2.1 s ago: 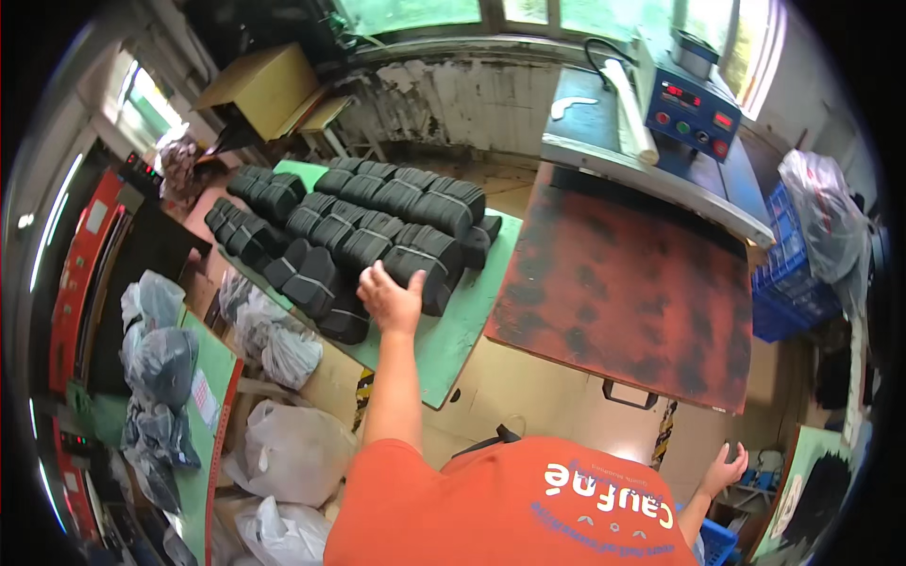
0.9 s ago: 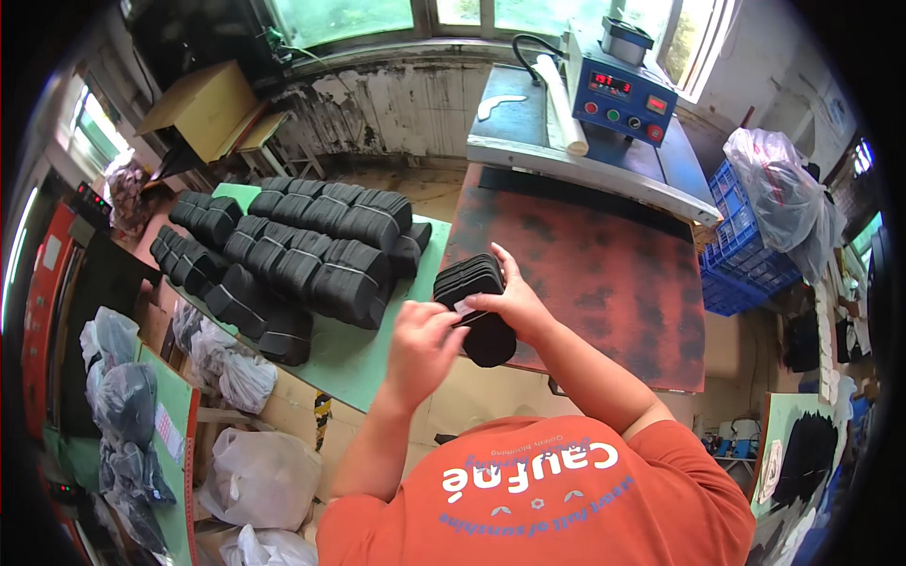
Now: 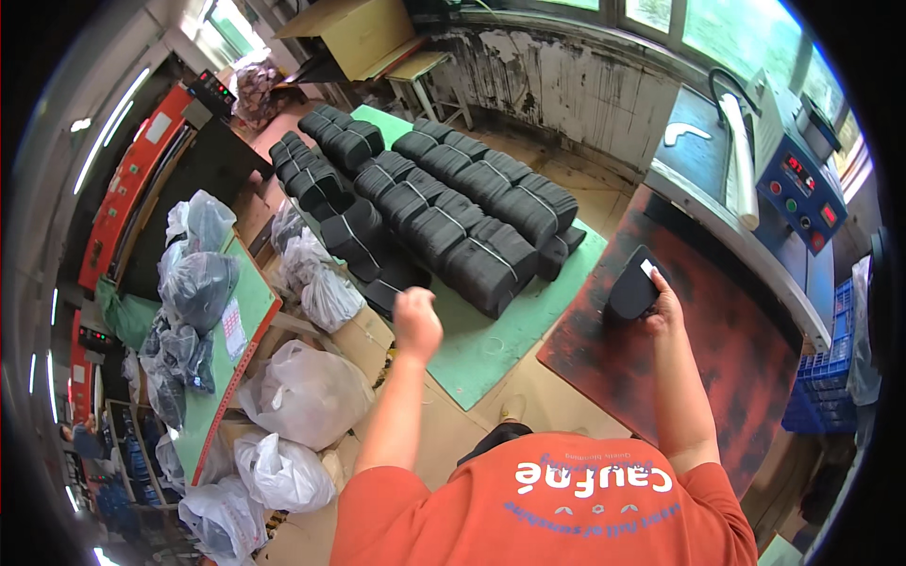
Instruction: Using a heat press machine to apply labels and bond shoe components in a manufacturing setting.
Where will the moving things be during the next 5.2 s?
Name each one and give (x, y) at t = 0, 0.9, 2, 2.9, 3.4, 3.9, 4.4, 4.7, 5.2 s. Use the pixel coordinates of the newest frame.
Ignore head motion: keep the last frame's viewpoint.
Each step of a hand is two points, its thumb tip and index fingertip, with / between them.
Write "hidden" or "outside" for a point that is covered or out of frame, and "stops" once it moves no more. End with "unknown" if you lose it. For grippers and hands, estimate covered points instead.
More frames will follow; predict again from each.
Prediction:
stack of black labeled shoe tongues: (354, 238) (483, 287) (628, 320) (727, 396) (752, 418) (742, 418) (747, 420) (752, 433) (752, 443)
black shoe tongue with white label: hidden hidden hidden hidden (784, 361) (798, 344) stops
left hand: (426, 306)/(429, 299) (469, 293)/(474, 254) (568, 331)/(567, 332) (725, 398)/(729, 383) (765, 353)/(762, 352) (765, 386)/(763, 380) (767, 384)/(766, 378) (759, 355)/(757, 346) (751, 379)/(748, 368)
right hand: (650, 270)/(641, 273) (495, 313)/(444, 273) (661, 308)/(661, 317) (753, 411)/(751, 388) (769, 438)/(768, 415) (765, 428)/(763, 418) (769, 430)/(766, 419) (769, 440)/(767, 427) (771, 448)/(770, 435)

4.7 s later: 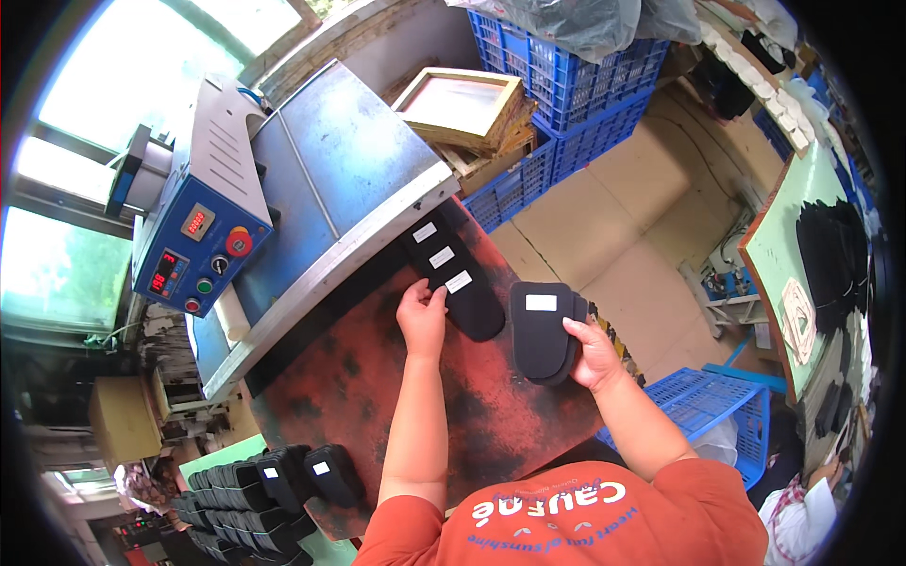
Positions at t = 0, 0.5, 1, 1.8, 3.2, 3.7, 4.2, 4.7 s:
stack of black labeled shoe tongues: (545, 330) (557, 340) (575, 344) (558, 388) (616, 386) (596, 401) (538, 389) (476, 362)
black shoe tongue with white label: hidden hidden hidden hidden hidden (566, 449) (395, 296) (373, 278)
left hand: (441, 289)/(432, 282) (461, 320)/(450, 313) (473, 341)/(461, 328) (517, 390)/(511, 380) (513, 408)/(508, 401) (536, 442)/(530, 429) (363, 290)/(360, 284) (433, 347)/(434, 337)
right hand: (562, 324)/(551, 304) (577, 325)/(562, 306) (598, 323)/(575, 309) (575, 364)/(557, 350) (647, 360)/(623, 353) (617, 387)/(604, 370) (570, 357)/(533, 353) (491, 335)/(481, 319)

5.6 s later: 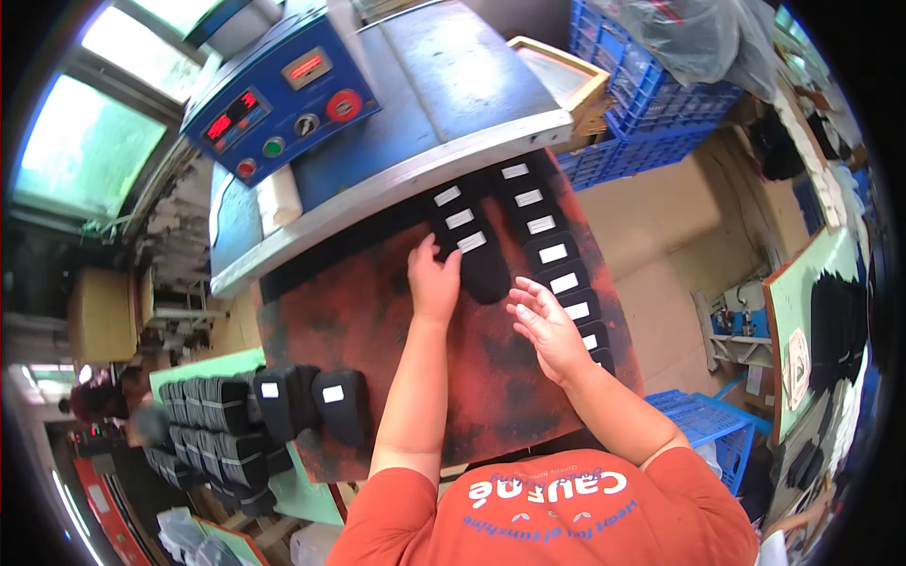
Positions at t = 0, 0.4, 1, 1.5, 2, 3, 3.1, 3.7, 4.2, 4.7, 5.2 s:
small stack of black shoe tongues: (341, 405) (346, 397) (438, 363) (567, 345) (582, 338) (585, 355) (587, 353) (584, 371) (601, 359) (536, 350) (468, 318)
black shoe tongue with white label: hidden hidden hidden hidden hidden hidden hidden hidden hidden (395, 255) (380, 231)
left hand: (451, 255)/(430, 236) (334, 408)/(315, 403) (417, 377)/(393, 358) (484, 293)/(473, 283) (479, 305)/(473, 298) (496, 333)/(487, 324) (491, 329)/(482, 320) (497, 357)/(487, 341) (503, 384)/(493, 370) (378, 262)/(382, 264) (398, 276)/(397, 270)
right hand: (517, 308)/(516, 283) (417, 402)/(413, 379) (451, 369)/(436, 345) (587, 347)/(574, 319) (602, 337)/(588, 312) (600, 351)/(586, 331) (605, 350)/(589, 331) (605, 361)/(590, 341) (626, 351)/(609, 332) (563, 338)/(536, 324) (497, 292)/(468, 287)

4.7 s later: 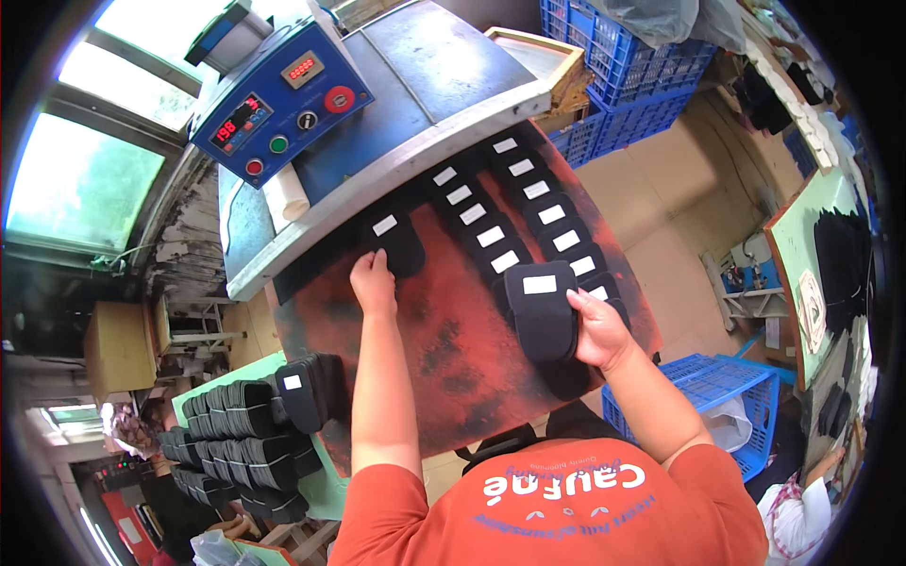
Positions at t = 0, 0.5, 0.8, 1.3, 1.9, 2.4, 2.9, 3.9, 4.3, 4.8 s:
stack of black labeled shoe tongues: (307, 392) (307, 392) (307, 392) (307, 392) (307, 392) (309, 394) (452, 371) (526, 354) (540, 349) (542, 362)
small stack of black shoe tongues: (542, 308) (472, 289) (463, 297) (474, 299) hidden hidden hidden hidden hidden hidden
black shoe tongue with white label: (395, 242) (377, 219) stops
left hand: (380, 253)/(384, 256) (400, 262)/(398, 257) (402, 257)/(394, 252) (412, 277)/(402, 269) (329, 358)/(297, 351) (317, 404)/(294, 385) (425, 370)/(414, 363) (442, 348)/(440, 340) (434, 341)/(431, 338) (446, 370)/(438, 359)
right hand: (566, 292)/(538, 284) (496, 260)/(467, 260) (488, 266)/(463, 266) (486, 270)/(472, 270) (435, 335)/(430, 315) (346, 395)/(351, 362) (466, 367)/(451, 342) (541, 343)/(539, 320) (555, 342)/(546, 316) (561, 351)/(542, 327)

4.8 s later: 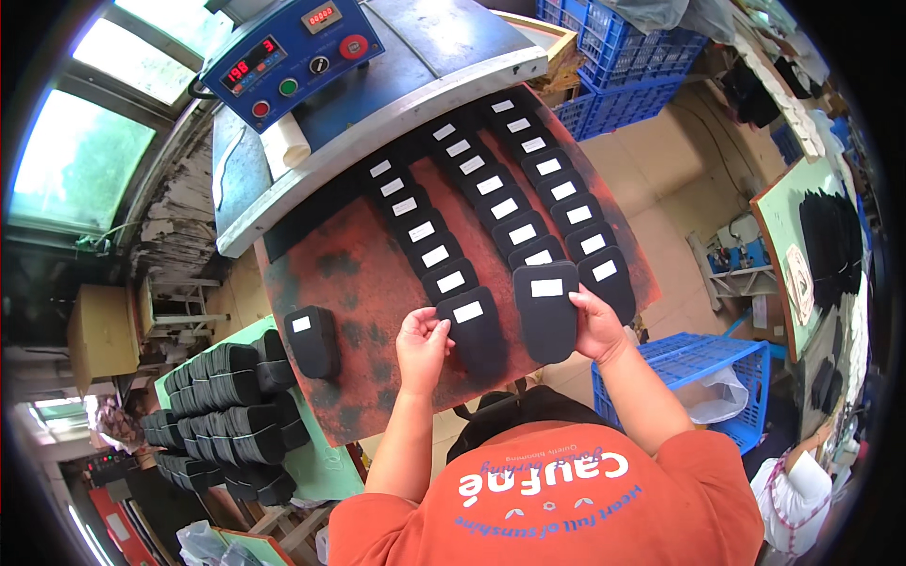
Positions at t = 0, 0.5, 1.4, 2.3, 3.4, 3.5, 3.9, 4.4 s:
stack of black labeled shoe tongues: (546, 310) (510, 348) (538, 334) (418, 270) (431, 266) (425, 273) (447, 268) (448, 284)
left hand: (447, 323)/(437, 313) (482, 347)/(474, 344) (459, 348)/(449, 346) (367, 252)/(362, 251) (345, 245)/(335, 239) (360, 250)/(350, 242) (356, 260)/(351, 257) (367, 290)/(362, 285)
right hand: (567, 296)/(545, 275) (527, 340)/(515, 313) (562, 316)/(548, 298) (411, 253)/(415, 237) (454, 234)/(424, 232) (442, 242)/(423, 238) (468, 243)/(439, 241) (472, 258)/(443, 255)

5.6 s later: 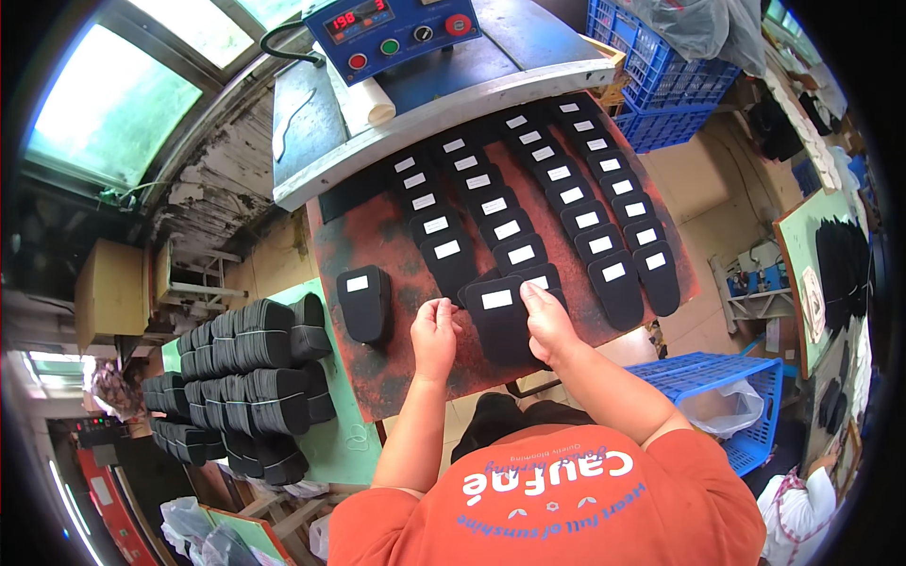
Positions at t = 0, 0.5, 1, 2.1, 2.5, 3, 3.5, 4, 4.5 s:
stack of black labeled shoe tongues: (510, 318) (542, 318) (512, 329) hidden hidden hidden hidden hidden hidden
small stack of black shoe tongues: (364, 301) (364, 301) (364, 301) (407, 308) (484, 337) (548, 329) (447, 281) (420, 257) (421, 259)
black shoe tongue with white label: hidden hidden hidden hidden hidden hidden (358, 217) (348, 192) (348, 192)
black shoe tongue with white label: hidden hidden hidden hidden hidden hidden hidden (387, 243) (367, 218)
left hand: (455, 304)/(452, 304) (456, 301)/(446, 293) (436, 290)/(428, 285) (409, 321)/(391, 299) (451, 341)/(446, 332) (465, 351)/(455, 339) (355, 226)/(356, 233) (361, 234)/(361, 231) (367, 245)/(366, 239)
right hand: (526, 284)/(506, 284) (569, 292)/(544, 283) (538, 296)/(517, 294) (465, 328)/(456, 310) (520, 322)/(491, 311) (568, 324)/(557, 299) (475, 276)/(454, 258) (438, 245)/(431, 237) (441, 237)/(428, 234)

